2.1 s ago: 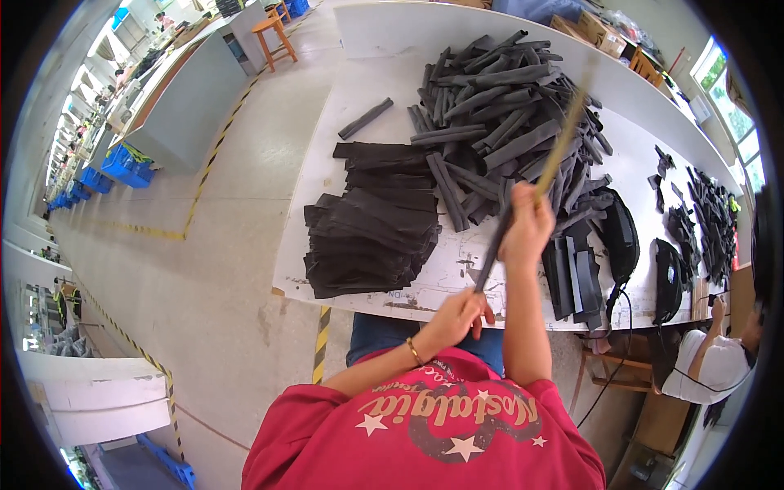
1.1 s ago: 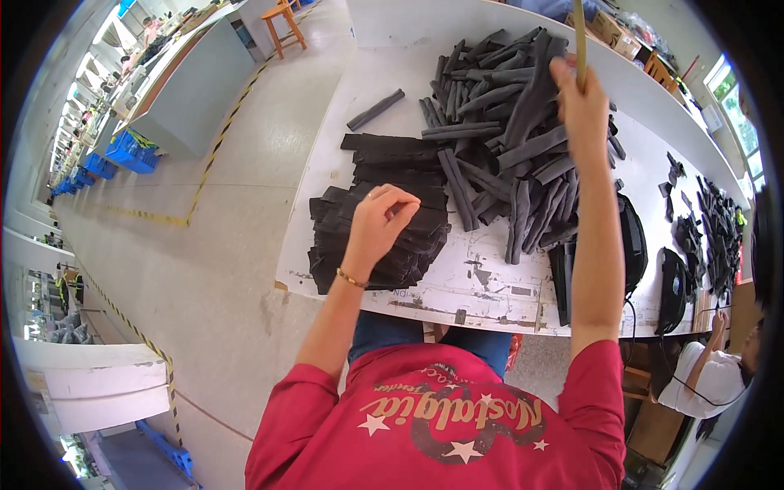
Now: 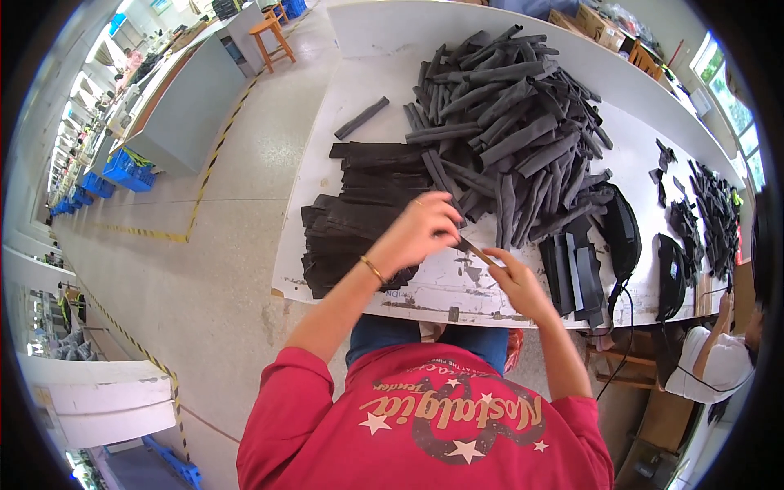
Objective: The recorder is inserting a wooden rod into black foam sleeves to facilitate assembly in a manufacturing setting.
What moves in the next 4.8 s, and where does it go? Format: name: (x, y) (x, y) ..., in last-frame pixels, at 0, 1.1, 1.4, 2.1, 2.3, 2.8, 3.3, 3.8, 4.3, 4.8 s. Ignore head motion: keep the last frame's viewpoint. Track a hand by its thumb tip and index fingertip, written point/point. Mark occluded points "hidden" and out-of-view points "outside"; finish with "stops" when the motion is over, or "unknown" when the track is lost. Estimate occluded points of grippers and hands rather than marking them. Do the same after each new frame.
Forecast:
wooden rod: (473, 250) (452, 294) (449, 285) (447, 291) (439, 282) (448, 313) (507, 178) (533, 136) (482, 163) (462, 196)
black foam sleeve: (448, 236) (425, 251) (421, 240) (420, 246) (415, 232) (397, 251) (458, 244) (493, 233) (467, 244) hidden
left hand: (450, 234)/(450, 230) (392, 192)/(414, 209) (397, 214)/(429, 227) (412, 227)/(428, 236) (416, 216)/(425, 229) (360, 177)/(366, 197) (415, 211)/(417, 198) (445, 276)/(448, 287) (395, 198)/(405, 205) (416, 218)/(416, 213)
right hand: (494, 269)/(490, 261) (480, 349)/(473, 353) (472, 331)/(464, 332) (477, 337)/(470, 339) (455, 311)/(449, 313) (464, 342)/(473, 337) (471, 245)/(471, 240) (505, 196)/(510, 209) (478, 208)/(482, 214) (509, 218)/(505, 211)

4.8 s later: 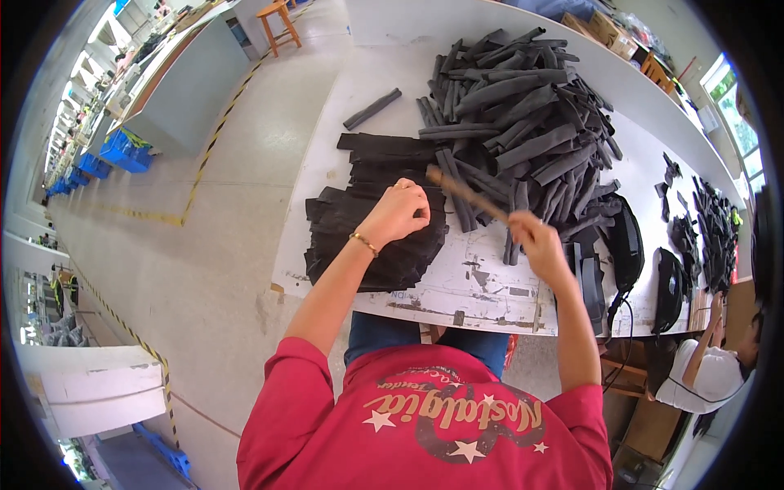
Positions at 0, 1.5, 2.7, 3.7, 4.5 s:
wooden rod: (473, 198) (430, 272) (575, 221) (524, 178) (548, 156)
black foam sleeve: hidden (406, 230) (533, 315) (489, 256) (478, 250)
left hand: (424, 218)/(423, 213) (400, 211)/(407, 218) (526, 311)/(524, 299) (494, 262)/(498, 273) (489, 226)/(486, 216)
right hand: (519, 224)/(515, 216) (438, 292)/(437, 286) (551, 259)/(544, 266) (510, 239)/(510, 242) (502, 218)/(498, 219)

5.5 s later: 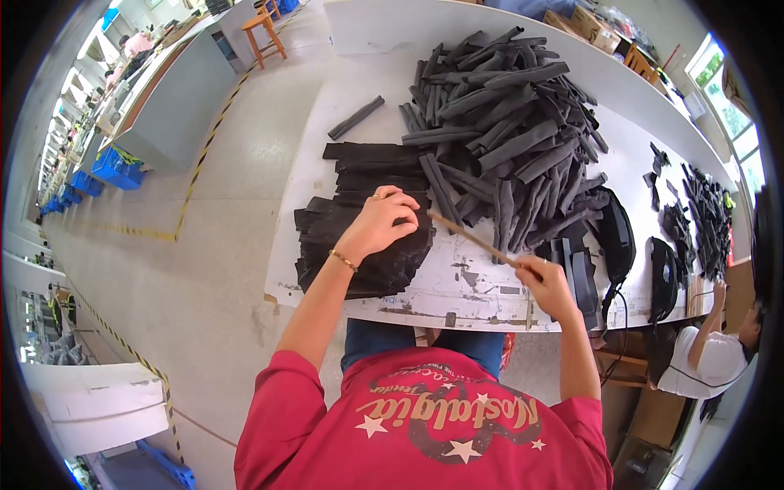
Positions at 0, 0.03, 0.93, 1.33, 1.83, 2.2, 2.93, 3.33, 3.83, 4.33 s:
wooden rod: (478, 243) (482, 249) (403, 238) (424, 280) (483, 271) (441, 223) (530, 99) (485, 156) (550, 62) (493, 225)
black foam sleeve: (382, 223) (384, 223) (400, 239) (406, 252) (391, 230) (436, 283) (489, 207) (455, 232) hidden hidden
left hand: (412, 229)/(410, 224) (413, 228)/(411, 224) (404, 232)/(411, 228) (400, 221)/(406, 222) (335, 171)/(347, 173) (442, 247)/(436, 214) (445, 264)/(445, 260) (449, 210)/(456, 217) (423, 213)/(424, 209) (424, 221)/(425, 217)
right hand: (522, 264)/(521, 256) (524, 270)/(523, 262) (438, 284)/(436, 269) (434, 308)/(431, 306) (468, 320)/(472, 313) (458, 263)/(457, 259) (516, 166)/(507, 177) (462, 224)/(470, 227) (545, 107)/(539, 109) (529, 263)/(524, 258)

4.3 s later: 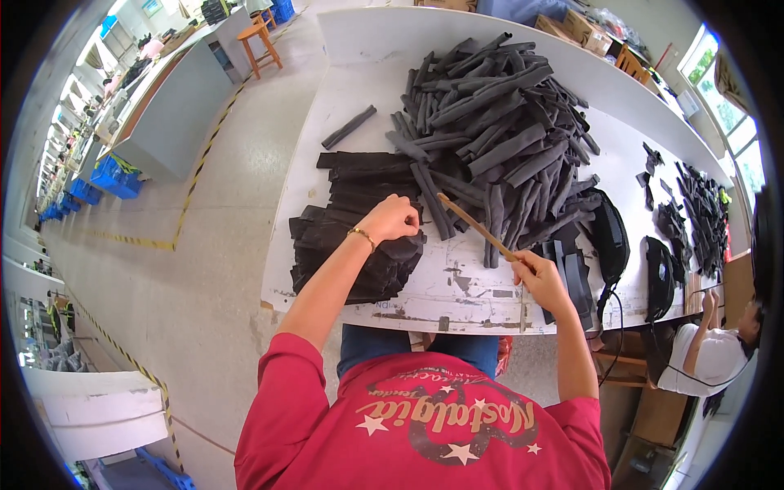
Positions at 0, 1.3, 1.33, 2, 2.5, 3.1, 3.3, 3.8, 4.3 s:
wooden rod: (480, 229) (461, 236) (461, 237) (396, 231) (422, 293) (420, 299) (433, 330) (422, 210) (502, 156)
black foam sleeve: (380, 228) (376, 208) (376, 208) (391, 232) (397, 258) (372, 233) (382, 273) (424, 267) (465, 250)
left hand: (412, 229)/(413, 224) (412, 201)/(408, 200) (413, 202)/(410, 201) (389, 223)/(403, 221) (382, 213)/(393, 214) (375, 227)/(395, 229) (349, 205)/(367, 210) (391, 211)/(406, 221) (466, 272)/(469, 287)
right hand: (517, 265)/(512, 260) (503, 271)/(502, 262) (502, 270)/(501, 260) (428, 279)/(423, 271) (441, 330)/(436, 333) (450, 340)/(446, 347) (466, 369)/(465, 379) (438, 278)/(438, 272) (480, 234)/(482, 236)

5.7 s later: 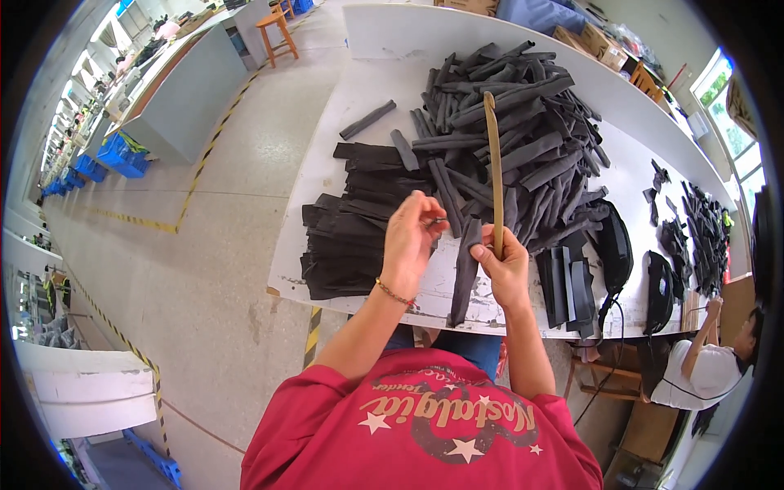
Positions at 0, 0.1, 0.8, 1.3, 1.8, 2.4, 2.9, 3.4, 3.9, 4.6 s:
wooden rod: (496, 174) (503, 176) (562, 45) (501, 233) (488, 249) (448, 215) (416, 238) (435, 303) (470, 298) (535, 197)
black foam sleeve: (466, 272) (464, 263) (511, 46) hidden hidden hidden hidden hidden hidden hidden
black foam sleeve: hidden hidden hidden (394, 205) (395, 213) (432, 205) (413, 237) (408, 251) (519, 426) (440, 352)
left hand: (433, 201)/(441, 209) (437, 214)/(443, 221) (433, 214)/(437, 214) (425, 203)/(427, 200) (429, 207)/(431, 204) (470, 243)/(471, 233) (402, 212)/(412, 213) (387, 186)/(397, 188) (347, 171)/(373, 175) (453, 303)/(473, 321)
right hand: (473, 246)/(478, 233) (477, 240)/(483, 227) (557, 71)/(553, 75) (541, 269)/(533, 267) (532, 279)/(526, 277) (479, 266)/(472, 253) (439, 288)/(438, 276) (461, 345)/(455, 347) (502, 344)/(495, 353) (519, 254)/(506, 252)

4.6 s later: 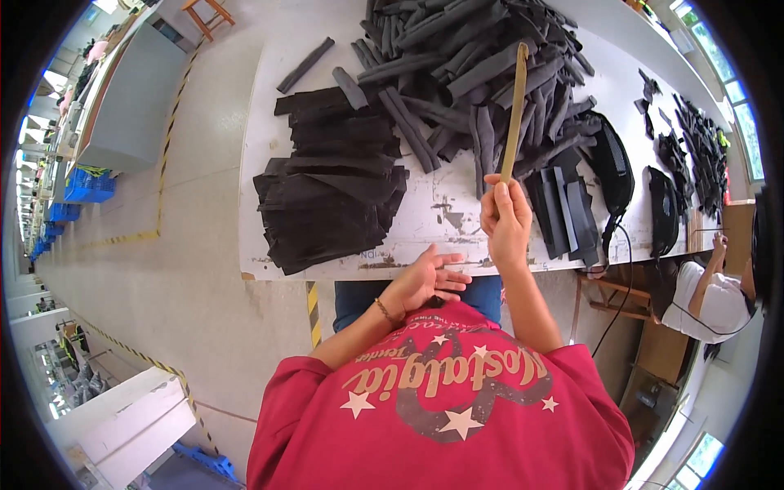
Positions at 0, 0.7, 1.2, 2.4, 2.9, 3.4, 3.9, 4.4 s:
wooden rod: (514, 116) (397, 275) (455, 164) (534, 100) (543, 25) (443, 83) (460, 80) outside
black foam sleeve: (434, 301) (426, 267) (419, 238) (466, 214) (473, 96) (447, 198) (439, 180) hidden
left hand: (439, 246)/(465, 262) (422, 245)/(451, 253) (409, 209)/(418, 193) (458, 235)/(456, 251) (419, 250)/(425, 260) (431, 159)/(435, 160) (450, 191)/(452, 188) (378, 162)/(382, 155)
right hand: (504, 186)/(488, 184) (438, 301)/(435, 289) (449, 235)/(454, 235) (490, 185)/(492, 188) (538, 110)/(529, 113) (448, 186)/(460, 175) (447, 160)/(454, 162) (530, 23)/(520, 24)

